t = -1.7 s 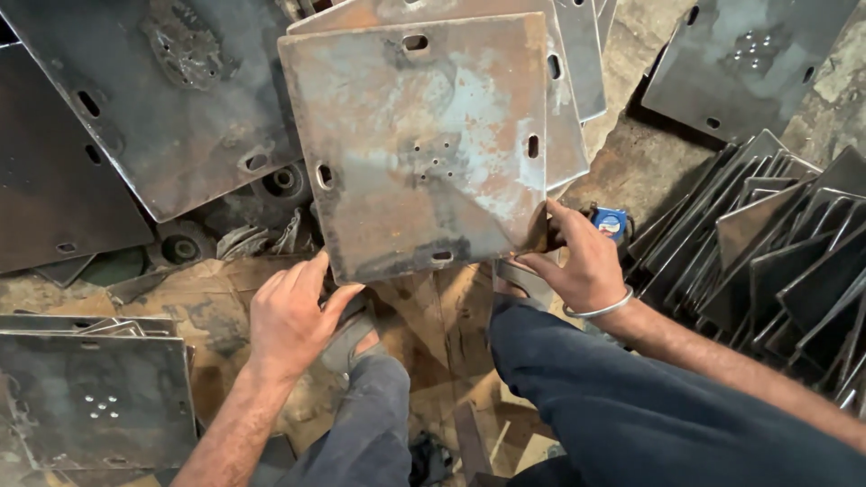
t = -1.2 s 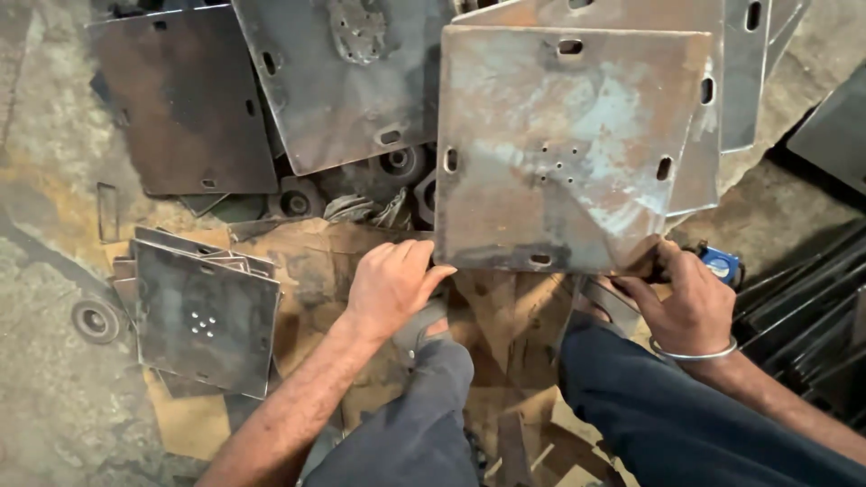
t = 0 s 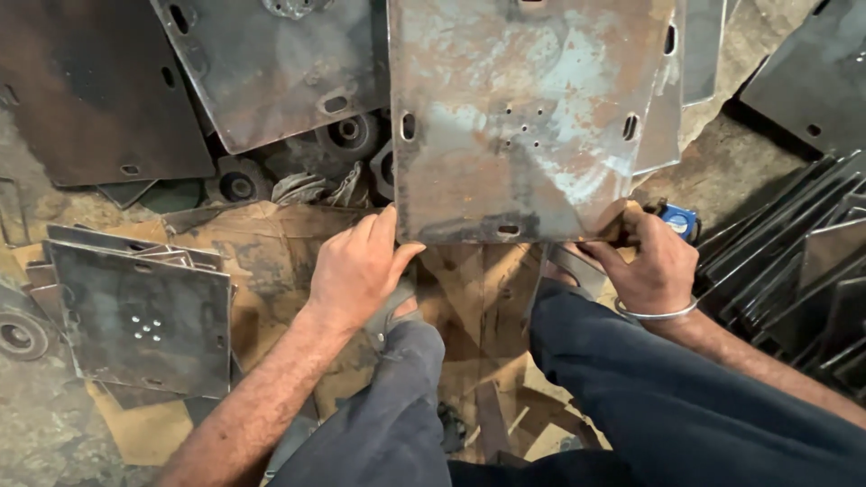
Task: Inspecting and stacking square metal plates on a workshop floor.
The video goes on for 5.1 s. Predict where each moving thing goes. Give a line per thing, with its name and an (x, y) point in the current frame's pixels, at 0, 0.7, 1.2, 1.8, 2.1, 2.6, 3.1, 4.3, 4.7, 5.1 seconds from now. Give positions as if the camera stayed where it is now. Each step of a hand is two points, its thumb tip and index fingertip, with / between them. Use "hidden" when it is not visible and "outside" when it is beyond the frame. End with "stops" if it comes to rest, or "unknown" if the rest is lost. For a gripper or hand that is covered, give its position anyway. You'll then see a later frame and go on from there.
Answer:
rusty square steel plate with blue-grey patches: (521, 119) (516, 117) (519, 125) (521, 130) (514, 132) (516, 130) (521, 137) (509, 135) (523, 132) (523, 137)
left hand: (421, 250)/(393, 207) (420, 248)/(391, 210) (419, 255)/(392, 221) (421, 258)/(396, 224) (416, 259)/(394, 235) (411, 260)/(392, 247) (453, 268)/(441, 240) (491, 266)/(497, 234) (438, 178)/(428, 133) (430, 160)/(410, 136)
right hand: (583, 243)/(622, 216) (597, 230)/(618, 209) (608, 214)/(614, 209) (616, 214)/(621, 208) (614, 209)/(622, 208) (613, 212)/(624, 206) (635, 166)/(664, 143) (537, 18)/outside (664, 148)/(667, 148) (629, 150)/(652, 154)

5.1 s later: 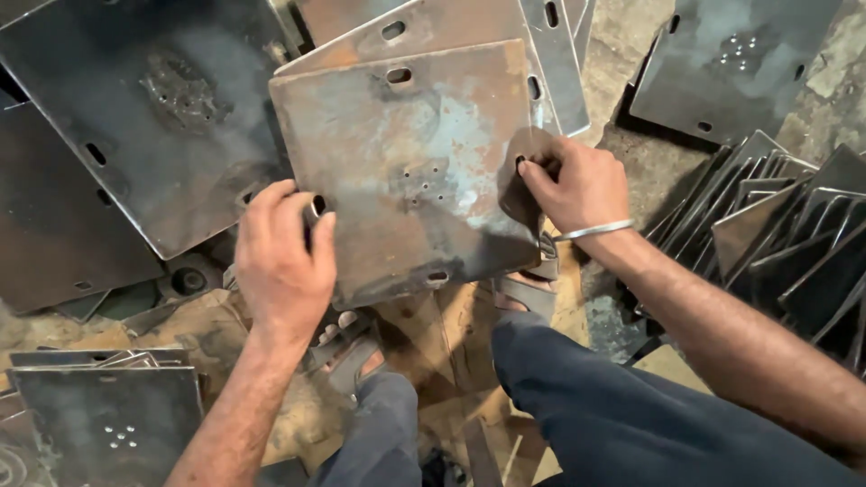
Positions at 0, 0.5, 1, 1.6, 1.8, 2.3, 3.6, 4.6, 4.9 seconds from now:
rusty square steel plate with blue-grey patches: (417, 176) (416, 180) (414, 180) (416, 174) (420, 171) (442, 163) (421, 170) stops
left hand: (331, 217)/(307, 200) (313, 202)/(296, 218) (303, 235)/(287, 208) (359, 310)/(307, 259) (343, 305)/(301, 250) (288, 217)/(219, 171) (354, 312)/(322, 284) (354, 317)/(328, 294) (352, 315)/(326, 298)
right hand: (522, 165)/(547, 163) (518, 167)/(540, 162) (516, 165)/(536, 159) (523, 160)/(544, 152) (527, 165)/(550, 155) (548, 173)/(575, 167) (523, 274)/(540, 215) (522, 276)/(542, 227) (522, 275)/(539, 226)

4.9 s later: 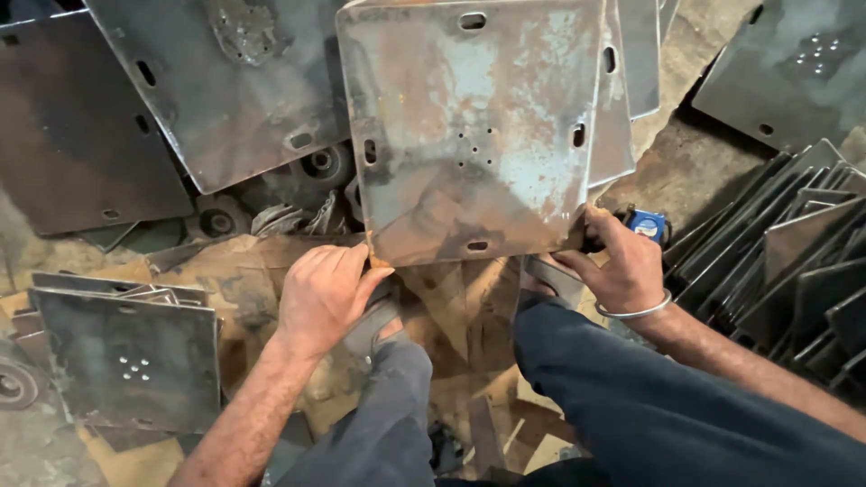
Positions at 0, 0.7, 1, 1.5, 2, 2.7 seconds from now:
left hand: (388, 273)/(365, 251) (391, 273)/(369, 245) (391, 272)/(369, 246) (392, 272)/(370, 246) (392, 271)/(369, 245) (409, 274)/(385, 248)
right hand: (559, 259)/(585, 211) (562, 257)/(587, 216) (563, 257)/(588, 218) (564, 258)/(591, 215) (565, 257)/(590, 216) (579, 243)/(595, 215)

